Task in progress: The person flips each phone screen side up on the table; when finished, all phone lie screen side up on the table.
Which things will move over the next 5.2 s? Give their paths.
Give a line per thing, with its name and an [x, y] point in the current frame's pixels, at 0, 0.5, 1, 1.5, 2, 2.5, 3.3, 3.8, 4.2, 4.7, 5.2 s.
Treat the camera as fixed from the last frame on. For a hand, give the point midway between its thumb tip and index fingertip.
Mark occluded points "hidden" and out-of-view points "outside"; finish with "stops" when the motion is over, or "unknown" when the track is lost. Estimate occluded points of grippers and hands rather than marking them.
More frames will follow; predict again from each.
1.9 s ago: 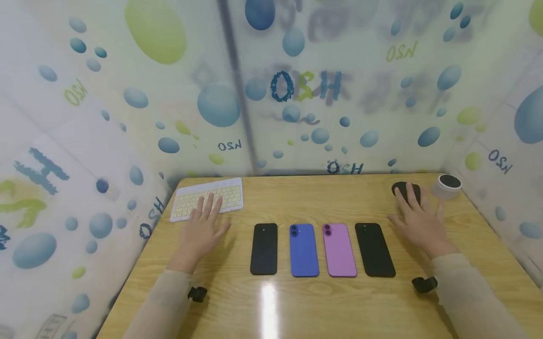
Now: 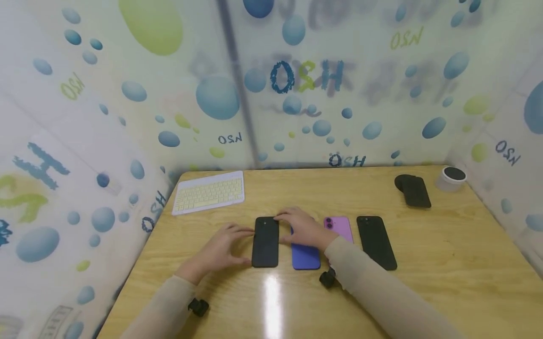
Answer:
black phone: [266, 241] [265, 241] [265, 241] [264, 239] [264, 238] [261, 238] [257, 239] [255, 238] [253, 238] stops
left hand: [249, 247] [250, 250] [250, 250] [251, 249] [255, 249] [256, 243] [250, 241] [246, 241] [241, 241] [237, 242] [235, 245]
right hand: [271, 230] [271, 229] [271, 229] [267, 225] [264, 223] [260, 223] [253, 222] [254, 224] [256, 228] stops

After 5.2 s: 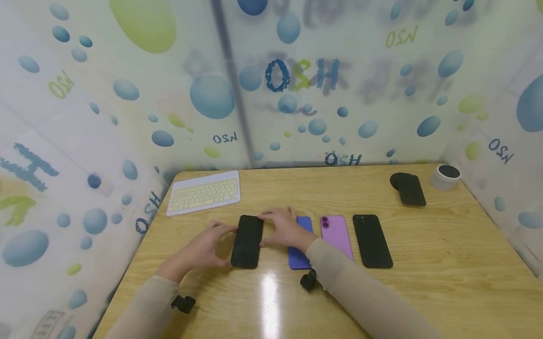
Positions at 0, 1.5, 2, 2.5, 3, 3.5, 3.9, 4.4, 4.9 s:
left hand: [231, 246] [267, 246] [282, 252] [285, 251] [287, 250] [287, 250] [287, 250] [287, 250] [290, 253]
right hand: [254, 231] [294, 225] [304, 226] [306, 229] [306, 229] [306, 229] [306, 227] stops

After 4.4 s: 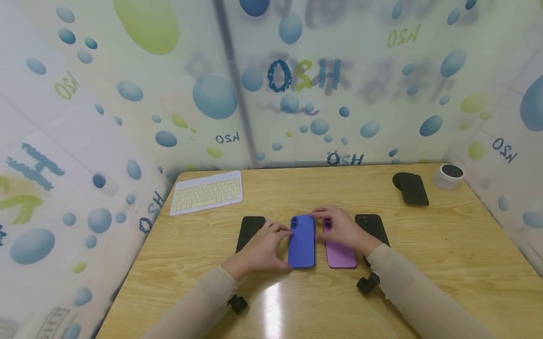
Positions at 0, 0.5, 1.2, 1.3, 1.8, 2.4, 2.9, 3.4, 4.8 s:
blue phone: [302, 241] [302, 241] [298, 238] [298, 239] [294, 239] [290, 239] [287, 239] [289, 239] [288, 232]
left hand: [289, 250] [292, 253] [294, 248] [293, 247] [289, 243] [282, 243] [277, 243] [275, 245] [279, 248]
right hand: [308, 225] [306, 224] [299, 222] [297, 222] [292, 222] [288, 221] [292, 227] [293, 228] [301, 227]

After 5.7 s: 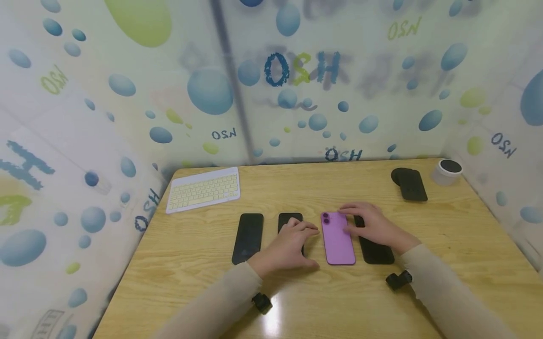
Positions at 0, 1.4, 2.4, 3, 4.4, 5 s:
pink phone: [338, 238] [339, 239] [338, 238] [336, 237] [325, 236] [319, 236]
left hand: [315, 249] [322, 247] [323, 248] [326, 248] [324, 238] [317, 238]
right hand: [337, 220] [341, 224] [343, 222] [339, 218] [325, 218] [321, 220]

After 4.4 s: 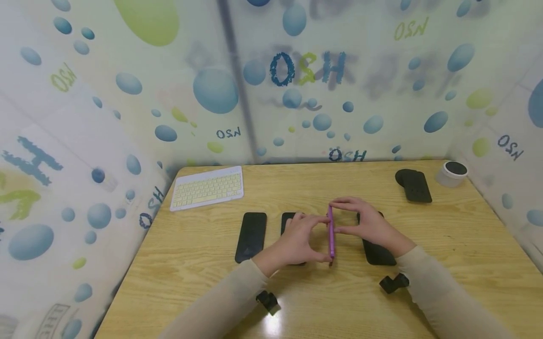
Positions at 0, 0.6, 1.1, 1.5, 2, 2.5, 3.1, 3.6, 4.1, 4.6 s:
pink phone: [331, 234] [322, 235] [320, 235] [326, 235] [335, 237] [336, 237] [340, 223] stops
black phone: [378, 250] [378, 250] [378, 250] [378, 250] [378, 250] [378, 250] [378, 250] [378, 250] [378, 250] [381, 236]
left hand: [328, 238] [321, 238] [317, 238] [316, 239] [317, 242] [318, 244] [319, 245] [344, 244] [358, 247] [362, 245]
right hand: [328, 218] [325, 220] [326, 224] [327, 225] [336, 225] [338, 226] [339, 225] [364, 219] [377, 218] [380, 224]

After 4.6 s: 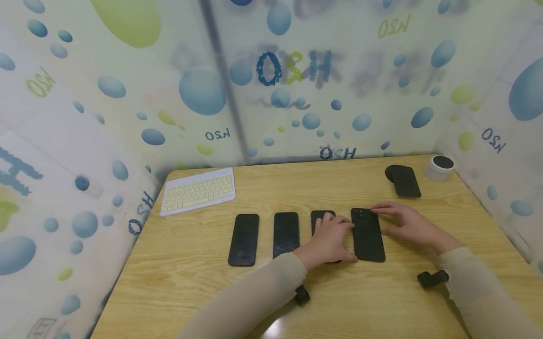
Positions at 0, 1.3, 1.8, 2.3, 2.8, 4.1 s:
black phone: [367, 234] [365, 232] [363, 231] [359, 231] [356, 231] [361, 235]
right hand: [371, 221] [371, 218] [367, 215] [362, 214] [355, 214] [364, 223]

